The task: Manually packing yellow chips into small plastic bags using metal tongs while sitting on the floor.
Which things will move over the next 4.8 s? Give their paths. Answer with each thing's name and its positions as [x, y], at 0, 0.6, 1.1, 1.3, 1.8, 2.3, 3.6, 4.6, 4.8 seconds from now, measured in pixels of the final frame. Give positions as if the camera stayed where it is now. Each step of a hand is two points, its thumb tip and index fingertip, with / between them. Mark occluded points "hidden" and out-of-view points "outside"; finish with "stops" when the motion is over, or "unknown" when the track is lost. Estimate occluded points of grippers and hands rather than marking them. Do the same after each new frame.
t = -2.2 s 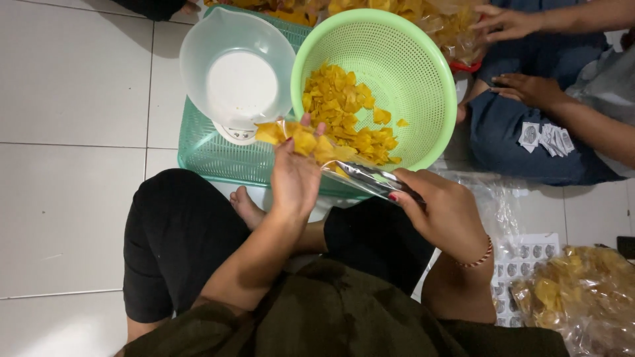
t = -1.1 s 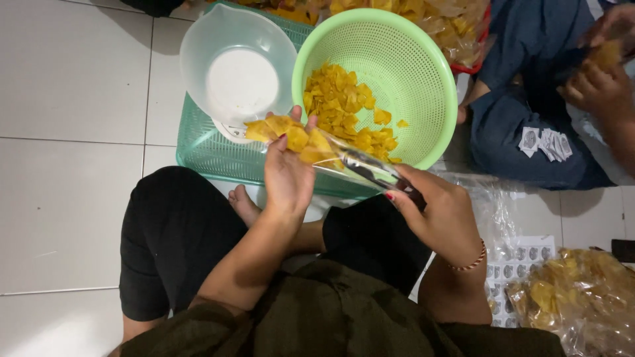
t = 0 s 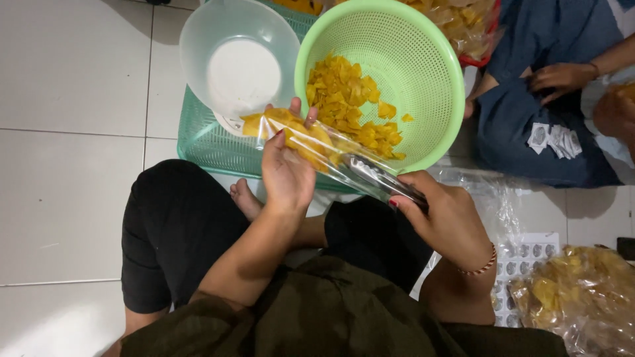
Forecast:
metal tongs: [385, 180] [395, 181] [417, 180] [446, 181] [457, 190] [467, 188] [360, 81] [288, 157] [283, 148]
small plastic bag of chips: [306, 141] [301, 139] [284, 126] [267, 114] [256, 77] [258, 78] [258, 78] [251, 82] [254, 85]
left hand: [284, 134]/[269, 104] [285, 135]/[268, 107] [269, 124]/[262, 95] [248, 107]/[257, 83] [233, 71]/[237, 67] [220, 153]/[207, 137] [282, 185]/[286, 180] [244, 149]/[258, 157] [249, 152]/[261, 158]
right hand: [397, 199]/[399, 180] [407, 197]/[407, 178] [418, 208]/[431, 170] [440, 217]/[460, 168] [456, 222]/[473, 181] [464, 209]/[471, 189] [368, 98]/[376, 90] [310, 175]/[306, 149] [304, 165]/[304, 138]

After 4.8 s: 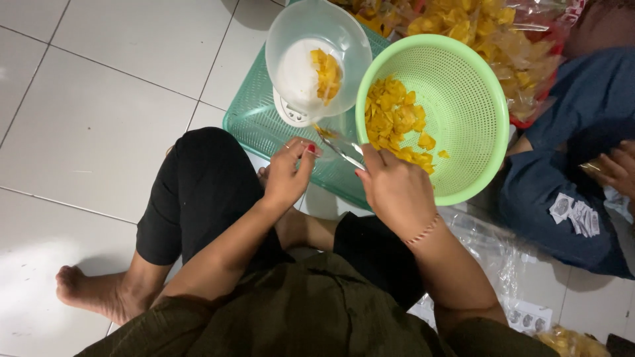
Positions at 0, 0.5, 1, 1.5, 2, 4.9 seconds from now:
metal tongs: [345, 152] [429, 129] [407, 112] [431, 128] [352, 151] [429, 254]
left hand: [309, 147]/[317, 155] [306, 162]/[317, 163] [322, 168]/[323, 178] [319, 167]/[322, 175] [317, 165]/[320, 175] [417, 19]/[404, 22]
right hand: [360, 172]/[367, 147] [431, 158]/[445, 143] [410, 131]/[427, 123] [441, 148]/[440, 136] [372, 167]/[374, 145] [435, 260]/[419, 266]

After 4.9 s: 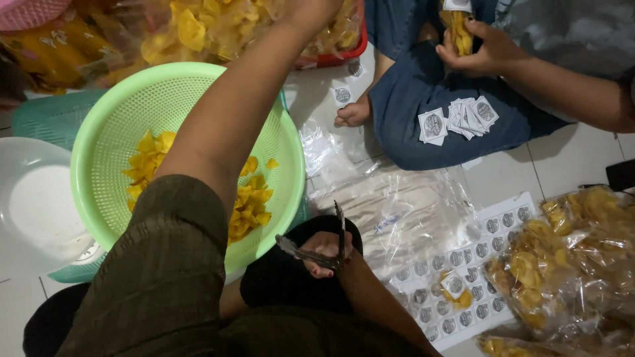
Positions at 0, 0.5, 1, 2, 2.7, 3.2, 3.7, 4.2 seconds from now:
metal tongs: [319, 248] [317, 247] [315, 228] [356, 128] [395, 120] [430, 219] [361, 312] [356, 281]
empty clear plastic bag: hidden hidden hidden hidden [363, 132] [367, 201] [272, 267] [264, 287]
right hand: [327, 252]/[316, 267] [346, 234]/[301, 253] [334, 226]/[304, 238] [362, 146]/[369, 134] [386, 144]/[400, 128] [396, 215]/[399, 205] [320, 298]/[317, 288] [316, 292]/[310, 265]

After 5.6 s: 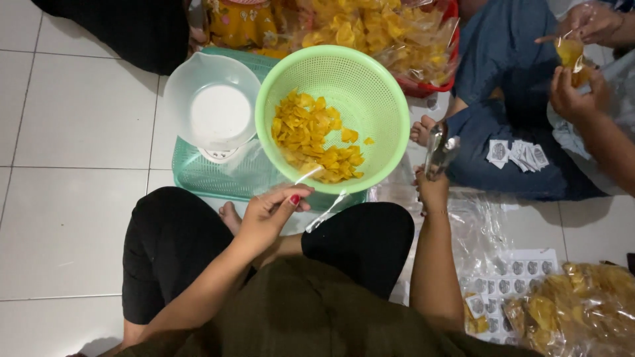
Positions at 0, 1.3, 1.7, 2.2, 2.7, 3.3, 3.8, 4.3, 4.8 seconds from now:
metal tongs: [436, 159] [379, 205] [376, 220] [364, 216] [371, 225] [359, 214] [348, 208] [407, 200] [409, 200]
empty clear plastic bag: [308, 188] [326, 195] [324, 203] [329, 202] [334, 211] [330, 204] [332, 223] [333, 186] [344, 206]
left hand: [298, 196]/[309, 193] [334, 211]/[331, 212] [333, 204]/[325, 212] [345, 245]/[332, 222] [350, 248]/[337, 226] [338, 221]/[326, 223] [345, 234]/[330, 237] [352, 237]/[345, 192] [320, 204]/[337, 176]
right hand: [419, 173]/[421, 167] [349, 221]/[354, 199] [351, 226]/[360, 205] [351, 224]/[355, 203] [342, 231]/[342, 210] [343, 222]/[356, 200] [346, 217]/[348, 200] [377, 209]/[381, 190] [373, 213]/[376, 195]

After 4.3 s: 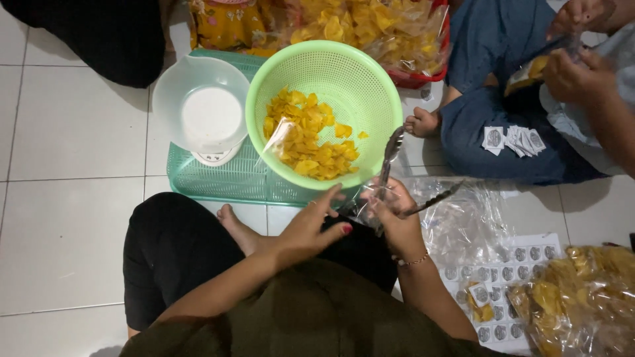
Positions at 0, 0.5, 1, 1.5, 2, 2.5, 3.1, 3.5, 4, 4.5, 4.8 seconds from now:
metal tongs: [402, 188] [404, 188] [366, 198] [382, 173] [392, 202] [361, 180] [275, 81] [261, 120] [261, 129] [297, 111] [266, 156]
empty clear plastic bag: [327, 178] [339, 198] [329, 217] [336, 180] hidden hidden [205, 103] [192, 105] [197, 112] [191, 109] [208, 119]
left hand: [349, 228]/[340, 184] [315, 196]/[331, 167] [324, 228]/[276, 164] [311, 166]/[275, 131] [292, 174]/[297, 164] [248, 162]/[245, 139] [186, 93]/[180, 78] [201, 104]/[178, 101] [198, 109]/[184, 108] [176, 111]/[179, 74] [198, 117]/[206, 81]
right hand: [373, 199]/[376, 180] [369, 204]/[372, 185] [332, 223]/[347, 195] [346, 199]/[367, 172] [354, 200]/[377, 191] [350, 155]/[350, 158] [275, 120]/[276, 112] [265, 146]/[267, 124] [268, 155]/[273, 142] [288, 143]/[290, 114] [255, 169]/[251, 144]

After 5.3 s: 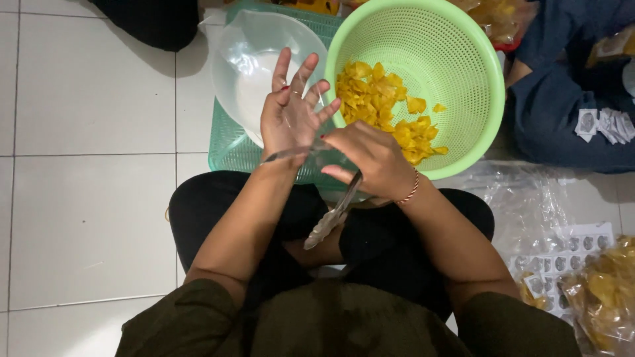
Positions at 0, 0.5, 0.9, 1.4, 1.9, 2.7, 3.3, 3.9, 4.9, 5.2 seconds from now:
metal tongs: [322, 183] [333, 176] [343, 141] [358, 143] [355, 142] [371, 104] [444, 89] [377, 122] [398, 123] [408, 95]
empty clear plastic bag: [290, 104] [311, 106] [334, 88] [336, 109] [328, 117] [314, 112] [299, 114] [303, 110] [314, 114] [314, 115]
left hand: [289, 92]/[289, 50] [300, 92]/[302, 57] [331, 86]/[315, 59] [347, 123]/[336, 70] [332, 109]/[328, 81] [294, 106]/[297, 75] [276, 95]/[283, 65] [293, 99]/[293, 69] [294, 99]/[296, 76] [294, 99]/[296, 75]
right hand: [321, 162]/[328, 139] [338, 142]/[336, 131] [345, 129]/[350, 106] [358, 122]/[362, 104] [363, 121]/[362, 103] [357, 129]/[360, 106] [452, 135]/[415, 120] [389, 138]/[391, 115] [405, 134]/[413, 131] [409, 114]/[422, 107]

